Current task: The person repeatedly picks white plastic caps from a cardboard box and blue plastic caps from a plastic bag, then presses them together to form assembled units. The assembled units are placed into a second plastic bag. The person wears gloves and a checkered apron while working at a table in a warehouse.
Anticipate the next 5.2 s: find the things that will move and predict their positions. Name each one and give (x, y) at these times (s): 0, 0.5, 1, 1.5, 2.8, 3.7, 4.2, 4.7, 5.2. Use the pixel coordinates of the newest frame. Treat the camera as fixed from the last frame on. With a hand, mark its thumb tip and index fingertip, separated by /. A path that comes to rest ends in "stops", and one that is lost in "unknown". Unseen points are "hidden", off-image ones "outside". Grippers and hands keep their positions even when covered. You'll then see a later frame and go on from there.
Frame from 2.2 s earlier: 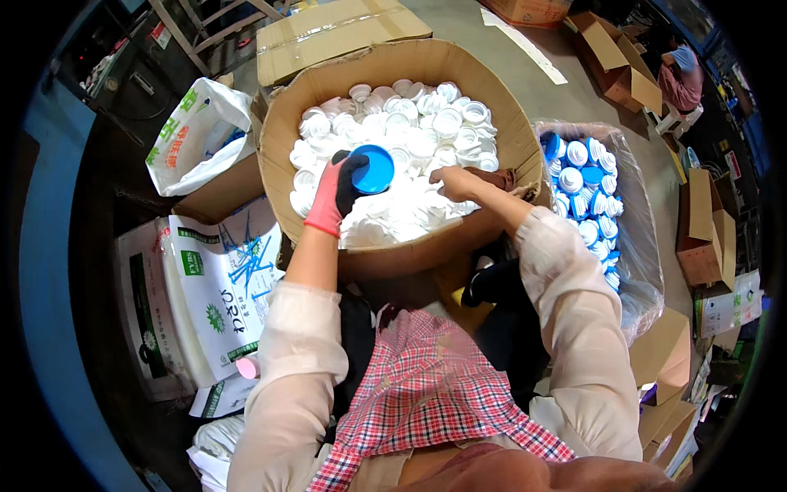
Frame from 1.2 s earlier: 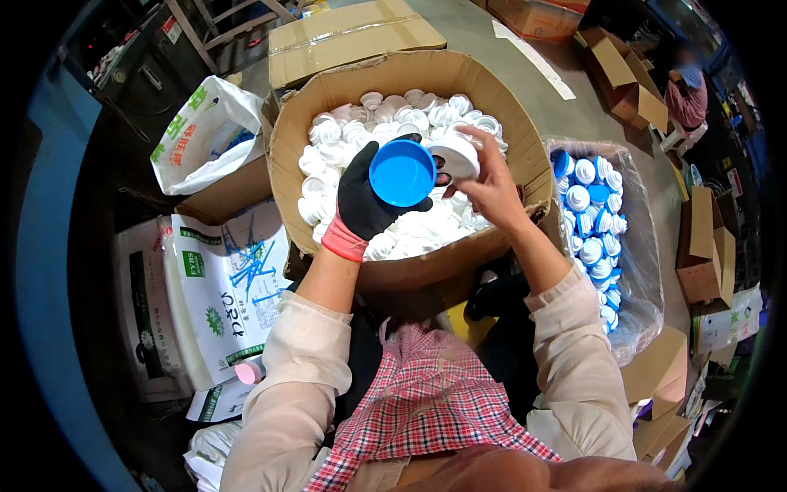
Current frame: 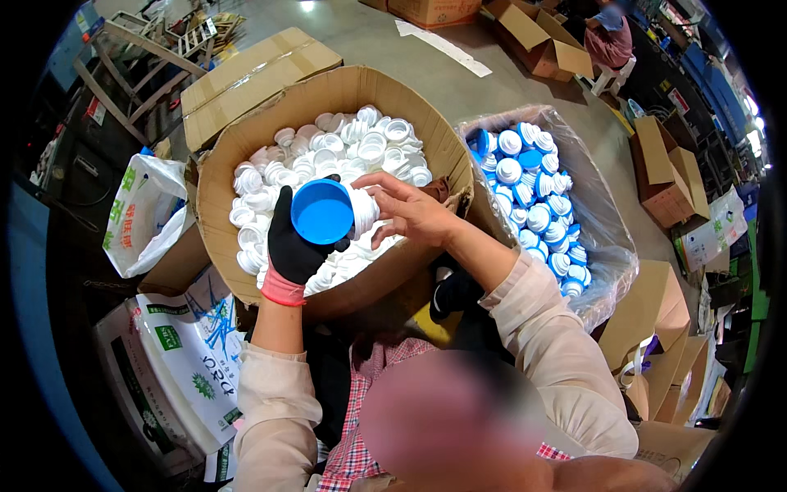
blue plastic cap: (322, 212) (326, 207) (336, 209) (332, 212) (360, 199) (359, 204) (364, 210) (365, 204) (362, 200)
white ribbed plastic cap: (362, 209) (383, 179) (351, 210) (344, 214) (368, 214) (362, 216) (366, 222) (367, 217) (361, 214)
left hand: (279, 189)/(327, 177) (314, 205)/(336, 177) (318, 196)/(349, 179) (363, 234)/(342, 184) (355, 218)/(355, 205) (377, 226)/(357, 191) (383, 234)/(355, 190) (381, 231)/(351, 189) (381, 230)/(344, 180)
right hand: (370, 204)/(355, 187) (384, 209)/(384, 154) (366, 234)/(351, 190) (371, 235)/(339, 203) (374, 190)/(367, 181) (371, 193)/(366, 203) (370, 202)/(374, 209) (369, 198)/(362, 196) (375, 195)/(369, 194)

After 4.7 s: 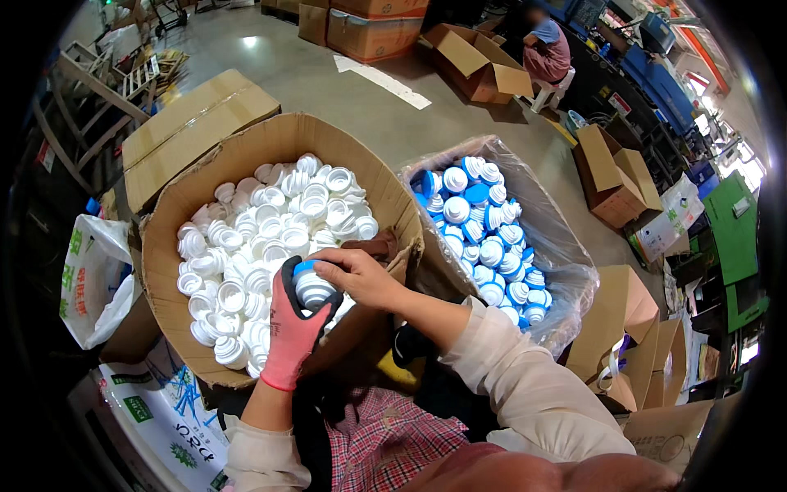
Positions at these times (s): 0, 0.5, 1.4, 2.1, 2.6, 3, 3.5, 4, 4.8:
blue plastic cap: (311, 276) (307, 271) (362, 216) (497, 299) (494, 293) hidden hidden hidden hidden
white ribbed plastic cap: (315, 289) (309, 286) (364, 231) (496, 304) (492, 297) hidden hidden hidden hidden
left hand: (332, 302)/(295, 260) (331, 301)/(286, 252) (275, 269)/(285, 253) (310, 280)/(313, 275) (324, 296)/(321, 281) (335, 316)/(333, 294) (333, 330)/(331, 312) (325, 326)/(324, 307) (317, 315)/(309, 310)
right hand: (315, 270)/(307, 266) (320, 265)/(314, 262) (367, 256)/(366, 209) (493, 311)/(502, 288) (490, 288)/(496, 274) (299, 316)/(292, 298) (279, 329)/(285, 324) (275, 314)/(281, 310) (301, 303)/(294, 293)

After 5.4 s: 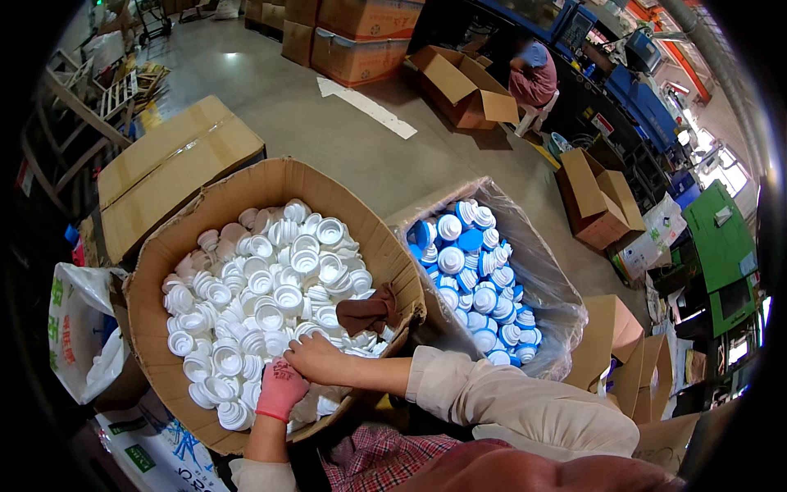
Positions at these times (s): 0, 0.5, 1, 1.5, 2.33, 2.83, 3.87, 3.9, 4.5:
left hand: (307, 377)/(299, 370) (307, 376)/(301, 370) (314, 374)/(298, 365) (310, 371)/(299, 362) (305, 366)/(296, 354) (305, 368)/(294, 359) stops

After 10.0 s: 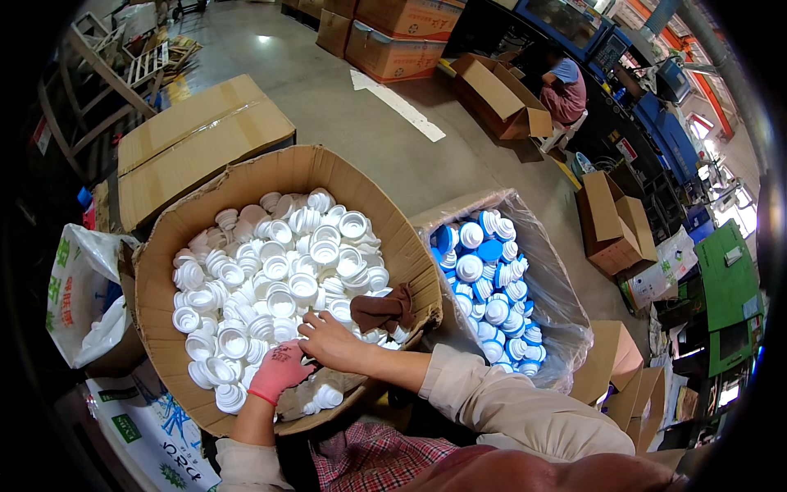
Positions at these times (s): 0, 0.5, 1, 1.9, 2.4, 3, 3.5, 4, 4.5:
blue plastic cap: hidden hidden hidden hidden hidden (231, 435) (231, 435) (234, 413) (243, 408)
left hand: (317, 368)/(307, 354) (304, 356)/(289, 342) (316, 366)/(306, 354) (318, 368)/(308, 353) (306, 355)/(292, 342) (300, 369)/(275, 354) (208, 432)/(198, 430) (234, 411)/(227, 402) (170, 346)/(177, 348)
right hand: (311, 351)/(311, 348) (311, 348)/(307, 343) (312, 353)/(311, 348) (312, 353)/(313, 348) (315, 353)/(312, 347) (314, 396)/(317, 389) (310, 380)/(326, 377) (320, 392)/(327, 391) (318, 399)/(316, 398)

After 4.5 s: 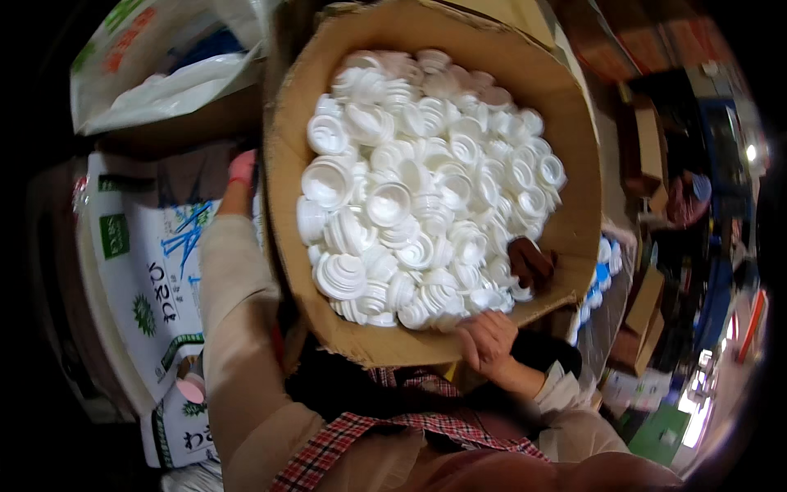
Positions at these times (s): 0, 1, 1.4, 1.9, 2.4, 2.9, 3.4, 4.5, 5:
blue plastic cap: (323, 265) (542, 286) (566, 291) (561, 314) (470, 281) (480, 255) stops
blue plastic cap: (271, 149) (271, 149) (271, 149) (271, 149) (271, 149) (368, 191) (480, 221) (474, 191) (484, 206)
brown cloth: (531, 263) (557, 284) (556, 326) (545, 343) (543, 308) (552, 318) (559, 332) (474, 317) (474, 317)
left hand: (254, 145)/(259, 150) (538, 272)/(551, 222) (565, 251)/(575, 238) (567, 276)/(572, 274) (491, 259)/(475, 246) (404, 214)/(396, 199) (544, 246)/(567, 285) (506, 203)/(578, 227) (538, 231)/(578, 240)
right hand: (462, 329)/(464, 328) (572, 265)/(569, 258) (561, 311)/(571, 302) (562, 301)/(575, 283) (554, 288)/(550, 273) (554, 304)/(552, 292) (517, 345)/(525, 337) (528, 261)/(520, 256) (580, 311)/(594, 291)

